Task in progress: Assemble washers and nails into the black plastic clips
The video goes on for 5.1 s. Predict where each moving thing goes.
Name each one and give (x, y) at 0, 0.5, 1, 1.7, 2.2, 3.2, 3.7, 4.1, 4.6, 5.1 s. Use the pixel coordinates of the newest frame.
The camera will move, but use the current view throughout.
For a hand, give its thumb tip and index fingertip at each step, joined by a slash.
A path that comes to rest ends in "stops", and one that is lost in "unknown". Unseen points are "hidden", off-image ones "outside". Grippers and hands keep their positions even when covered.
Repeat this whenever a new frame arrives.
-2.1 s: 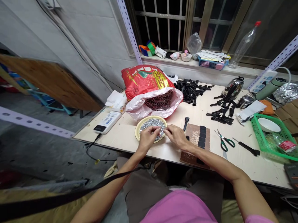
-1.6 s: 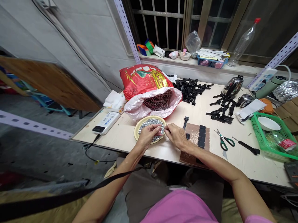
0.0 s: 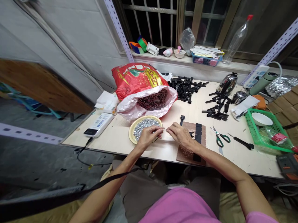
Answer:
silver nail with washer: (165, 129) (200, 128) (200, 138) (200, 140) (192, 168) hidden hidden hidden hidden hidden
silver nail with washer: hidden hidden hidden hidden hidden hidden hidden hidden (170, 120) (152, 123)
left hand: (164, 130)/(165, 130) (184, 147)/(186, 136) (183, 150)/(187, 137) (184, 150)/(186, 137) (180, 132)/(181, 130) (180, 125)/(178, 126) (151, 125)/(151, 126) (149, 129)/(150, 129) (148, 126)/(150, 128) (149, 122)/(147, 124)
right hand: (166, 131)/(166, 132) (204, 128)/(202, 128) (203, 141)/(200, 143) (203, 141)/(200, 142) (194, 173)/(193, 175) (183, 164)/(180, 172) (181, 129)/(179, 132) (178, 125)/(176, 127) (174, 120)/(174, 122) (157, 126)/(150, 124)

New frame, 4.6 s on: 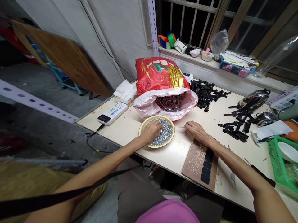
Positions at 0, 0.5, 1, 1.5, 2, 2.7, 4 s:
silver nail with washer: (182, 127) (165, 127) (165, 129) (168, 129) (170, 131) (170, 132) (183, 140)
left hand: (159, 128)/(160, 131) (163, 127)/(160, 128) (163, 127)/(159, 128) (166, 130)/(165, 129) (168, 133)/(167, 131) (169, 133)/(167, 131) (184, 141)/(182, 138)
right hand: (187, 128)/(186, 130) (169, 133)/(163, 128) (170, 134)/(164, 130) (171, 132)/(170, 131) (171, 133)/(173, 134) (171, 134)/(171, 135) (186, 141)/(183, 142)

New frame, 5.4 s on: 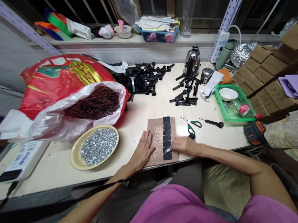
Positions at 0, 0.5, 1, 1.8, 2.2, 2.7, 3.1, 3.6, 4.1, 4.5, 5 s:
yellow bowl of washers: (95, 147) (95, 147) (95, 147) (95, 147) (95, 147) (95, 147) (91, 144) (70, 157) (42, 165) stops
silver nail with washer: (168, 150) (167, 138) (167, 170) hidden hidden hidden hidden hidden hidden hidden hidden
left hand: (151, 147)/(150, 134) (152, 147)/(152, 133) (153, 147)/(152, 133) (152, 124)/(156, 117) (119, 116)/(124, 111) (81, 119)/(92, 115) (71, 148)/(74, 147) (55, 160)/(62, 159) (60, 119)/(28, 104) (111, 125)/(107, 119) (120, 130)/(122, 124)
right hand: (171, 145)/(171, 146) (169, 140)/(169, 142) (165, 170)/(161, 174) (178, 97)/(178, 98) (146, 101)/(146, 102) (102, 107)/(106, 105) (109, 120)/(115, 120) (99, 135)/(103, 136) (97, 114)/(97, 100) (107, 107)/(101, 101) (106, 110)/(105, 103)

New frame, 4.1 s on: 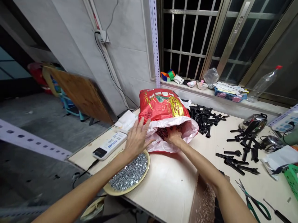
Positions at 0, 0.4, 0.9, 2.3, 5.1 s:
left hand: (153, 138)/(149, 123) (167, 155)/(166, 146) (169, 162)/(171, 155) (168, 148)/(166, 152) (168, 142)/(173, 138)
right hand: (162, 138)/(167, 127) (170, 136)/(167, 129) (169, 138)/(169, 131) (183, 152)/(184, 148) (182, 133)/(183, 132)

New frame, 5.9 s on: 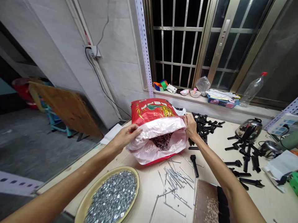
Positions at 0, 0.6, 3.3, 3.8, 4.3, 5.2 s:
red sack of nails: (157, 130) (154, 123) (158, 135) stops
bunch of silver nails: (176, 180) (176, 180) (176, 180) (174, 174) (174, 183) (174, 203)
left hand: (145, 129)/(140, 134) (141, 111)/(137, 115) unknown
right hand: (184, 116)/(182, 119) (173, 108)/(172, 110) (167, 144)/(166, 141) (175, 160)/(172, 160) (179, 186)/(177, 184) (161, 154)/(162, 149)

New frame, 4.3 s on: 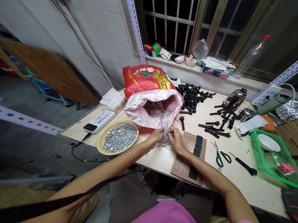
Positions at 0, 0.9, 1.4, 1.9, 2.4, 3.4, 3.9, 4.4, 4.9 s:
bunch of silver nails: (166, 132) (165, 142) stops
left hand: (167, 135)/(168, 129) (155, 111)/(154, 106) (156, 116)/(159, 114) (162, 131)/(166, 131) (181, 126)/(181, 130) (187, 125)/(184, 126) (189, 126)/(189, 126) (187, 128)/(187, 125) (185, 128)/(184, 127)
right hand: (169, 133)/(168, 132) (156, 115)/(157, 111) (160, 114)/(157, 115) (168, 131)/(168, 129) (182, 125)/(182, 122) (196, 115)/(193, 111) (199, 110)/(200, 106) (188, 130)/(183, 128) (189, 121)/(186, 121)

